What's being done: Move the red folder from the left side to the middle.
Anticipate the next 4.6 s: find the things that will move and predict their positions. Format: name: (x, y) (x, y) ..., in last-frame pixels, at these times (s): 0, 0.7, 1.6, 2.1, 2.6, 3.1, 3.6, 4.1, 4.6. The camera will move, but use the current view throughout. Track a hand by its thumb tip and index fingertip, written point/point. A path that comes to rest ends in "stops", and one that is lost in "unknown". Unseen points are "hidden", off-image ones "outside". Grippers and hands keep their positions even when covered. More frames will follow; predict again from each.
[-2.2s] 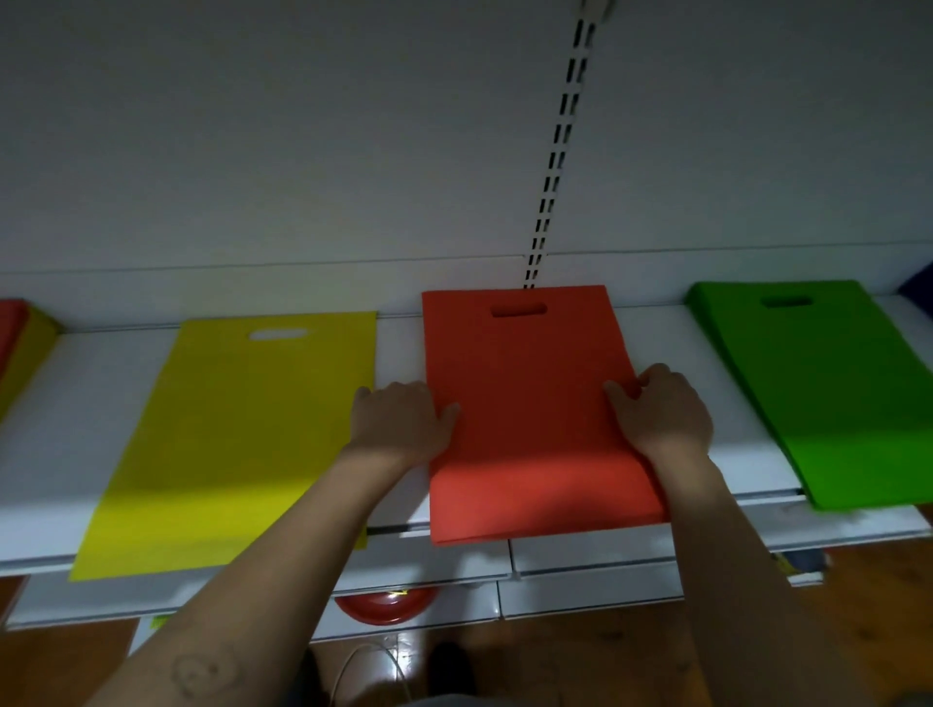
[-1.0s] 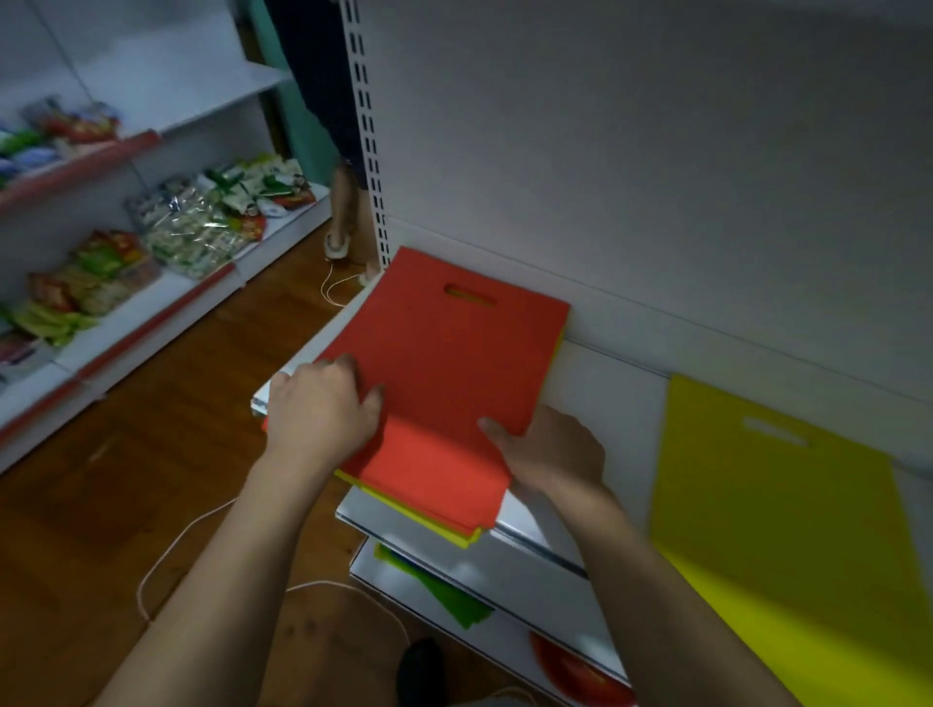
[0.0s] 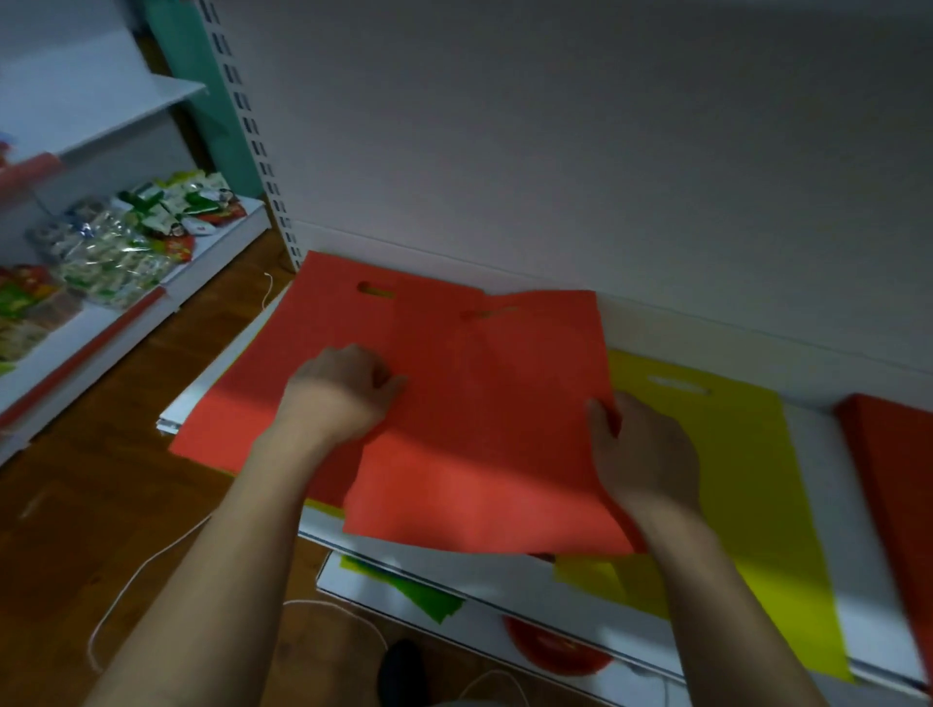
red flat bag with cut-out handle: (493, 423) outside outside outside outside outside outside outside hidden
red flat bag with cut-out handle: (299, 357) (299, 357) (299, 357) (299, 357) (377, 393) (430, 400) (472, 413) (729, 462) (871, 529)
left hand: (403, 370)/(368, 397) (909, 544)/(860, 535) (912, 518)/(856, 512) (564, 412)/(542, 432) (283, 388)/(236, 384) (311, 373)/(265, 376) (356, 386)/(316, 403) (727, 464)/(690, 479) (932, 531)/(864, 515)
right hand: (593, 397)/(608, 412) outside outside (621, 427)/(633, 407) (404, 388)/(459, 406) (440, 405)/(464, 419) (540, 387)/(564, 401) outside outside

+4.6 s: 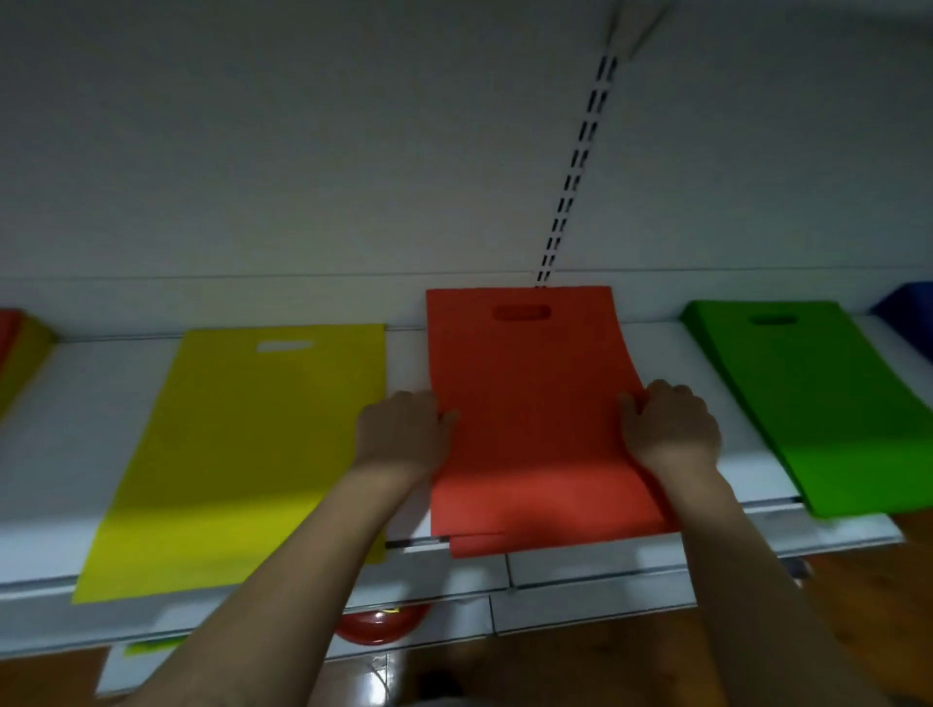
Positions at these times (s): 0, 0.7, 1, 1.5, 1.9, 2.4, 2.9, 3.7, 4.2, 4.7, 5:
red flat bag with cut-out handle: (536, 408) (545, 417) (568, 403) (568, 403) (568, 403) (568, 403) (568, 403) hidden hidden hidden hidden
red flat bag with cut-out handle: (7, 332) (7, 332) (7, 332) (7, 332) outside outside outside (552, 412) (554, 421) (543, 420) (540, 415)
left hand: (456, 404)/(425, 409) (466, 416)/(432, 423) (388, 396)/(359, 410) outside outside outside outside (469, 406)/(434, 424) (466, 409)/(431, 418) (479, 409)/(432, 408) (365, 405)/(338, 406)
right hand: (625, 390)/(653, 400) (616, 394)/(653, 398) (474, 370)/(513, 339) outside/(43, 413) outside outside (130, 385)/(163, 400) (641, 382)/(656, 403) (634, 398)/(647, 414) (625, 403)/(662, 411) (431, 393)/(459, 373)

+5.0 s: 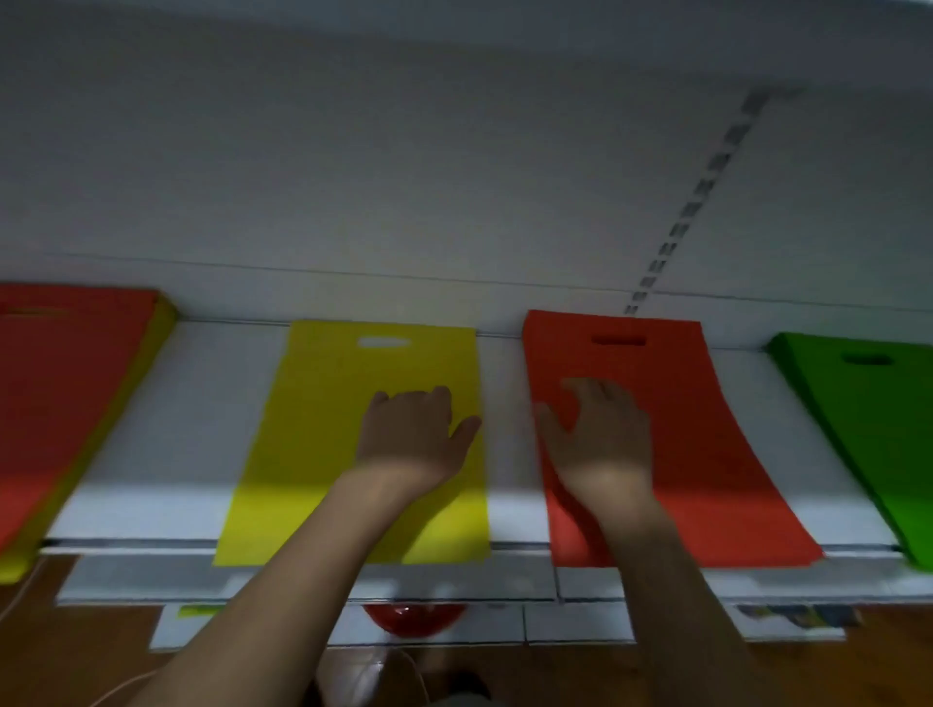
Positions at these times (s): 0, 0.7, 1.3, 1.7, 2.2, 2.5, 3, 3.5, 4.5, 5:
red flat bag with cut-out handle: (51, 386) outside (12, 440) (112, 443) (466, 435) (602, 444) (613, 427) (621, 421) stops
red flat bag with cut-out handle: hidden hidden hidden (38, 375) (38, 375) (38, 375) (38, 375) (38, 375) (69, 418) (79, 424)
left hand: (476, 408)/(445, 406) outside outside outside (366, 430)/(350, 438) (523, 441)/(508, 445) (562, 438)/(522, 433) (523, 430)/(497, 438) outside outside
right hand: (541, 403)/(562, 385) (36, 425)/(107, 428) (89, 410)/(132, 430) (182, 386)/(222, 401) (558, 409)/(576, 432) (707, 425)/(725, 443) (728, 424)/(743, 439) (657, 411)/(692, 399) (15, 426)/(124, 425) (69, 424)/(122, 430)

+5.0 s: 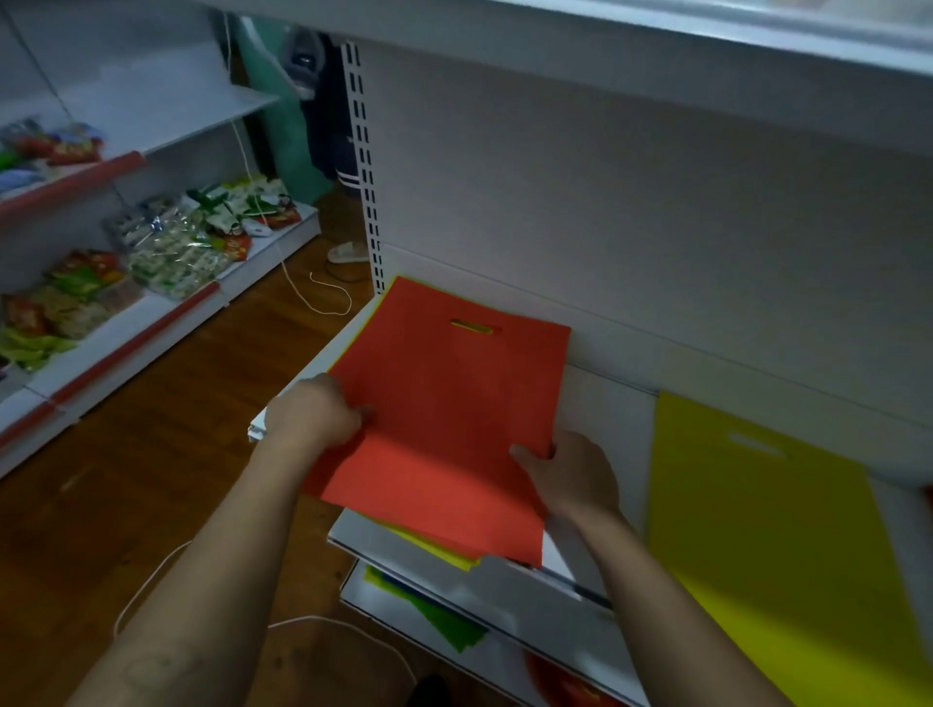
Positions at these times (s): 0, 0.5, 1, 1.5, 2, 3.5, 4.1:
red flat bag with cut-out handle: (445, 418) (567, 460) outside outside outside stops
red flat bag with cut-out handle: hidden (402, 363) (402, 363) (402, 363) (402, 363) (446, 424) (676, 486)
left hand: (368, 403)/(324, 402) (499, 446)/(482, 461) outside outside outside/(931, 644) (370, 397)/(336, 403) (578, 455)/(550, 487)
right hand: (512, 441)/(536, 458) (719, 476)/(724, 492) outside outside outside (520, 433)/(542, 465) (799, 508)/(818, 537)

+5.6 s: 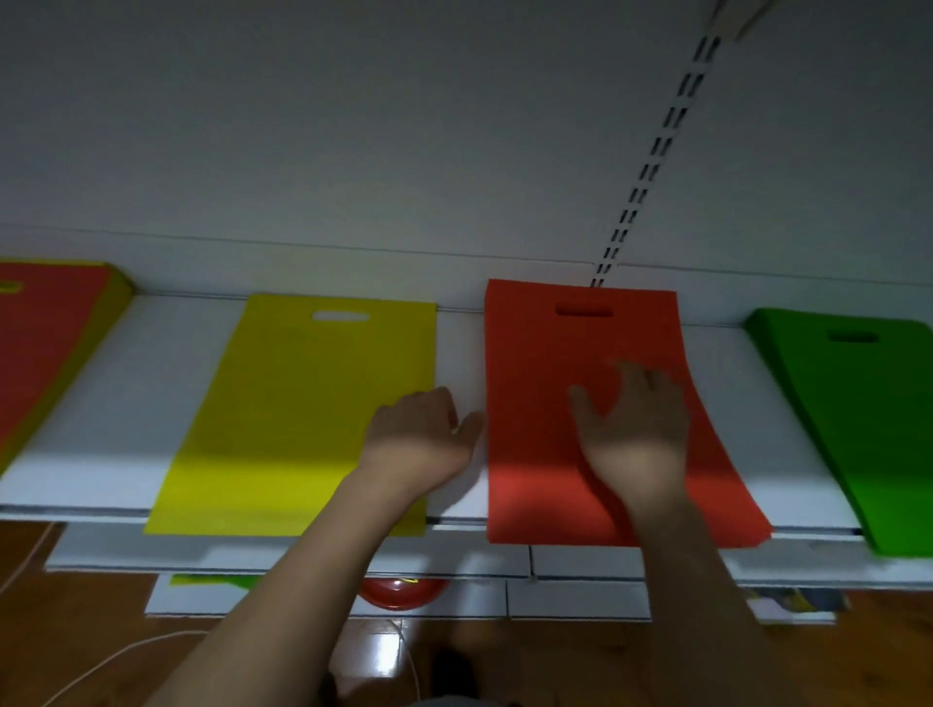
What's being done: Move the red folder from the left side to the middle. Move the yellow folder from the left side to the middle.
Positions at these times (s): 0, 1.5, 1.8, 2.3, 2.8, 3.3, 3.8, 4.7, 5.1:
red flat bag with cut-out handle: (36, 335) (59, 410) (76, 408) (357, 387) (587, 411) (585, 417) (610, 407) stops
yellow flat bag with cut-out handle: hidden outside outside outside outside outside outside (44, 379) (68, 395)
left hand: (477, 408)/(448, 418) outside outside (217, 370)/(163, 400) (516, 404)/(477, 401) (518, 401)/(478, 405) (316, 406)/(284, 422) outside outside
right hand: (579, 386)/(616, 371) (36, 386)/(71, 396) (60, 358)/(100, 376) (417, 345)/(450, 342) (691, 398)/(709, 411) (683, 404)/(700, 425) (409, 384)/(440, 354) (1, 413)/(77, 414) (34, 409)/(95, 423)

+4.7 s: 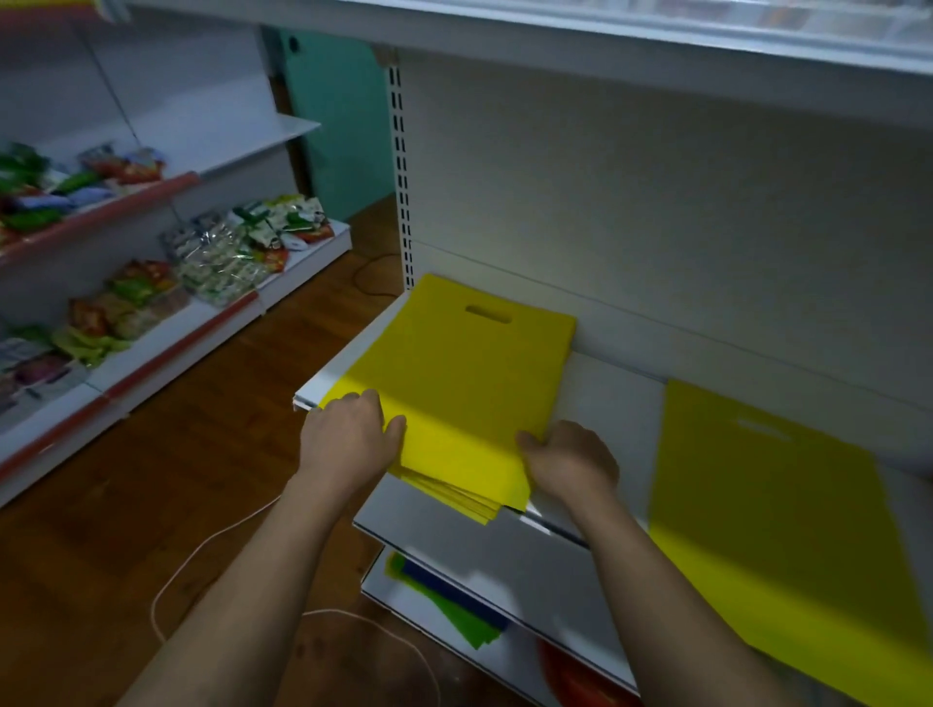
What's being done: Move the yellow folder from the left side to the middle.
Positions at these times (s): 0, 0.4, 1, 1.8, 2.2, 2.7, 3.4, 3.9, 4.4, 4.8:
yellow flat bag with cut-out handle: (459, 386) (476, 406) (710, 495) (757, 530) (782, 534) (782, 534) (782, 534) (782, 534) hidden hidden
yellow flat bag with cut-out handle: hidden hidden (448, 384) (448, 384) (448, 384) (455, 387) (484, 396) (699, 468) (801, 533) (791, 530)
left hand: (402, 412)/(371, 414) (406, 411)/(363, 411) (652, 472)/(616, 483) (693, 524)/(638, 497) (578, 430)/(543, 432) (391, 368)/(355, 352) (406, 366)/(393, 375) (599, 429)/(570, 434) (691, 486)/(645, 466) (679, 475)/(638, 470)
right hand: (523, 427)/(550, 443) (543, 432)/(563, 456) (862, 558)/(889, 599) (883, 610)/(927, 619) (664, 452)/(686, 447) (507, 399)/(543, 427) (557, 404)/(576, 430) (802, 490)/(845, 538) (907, 570)/outside (865, 563)/outside

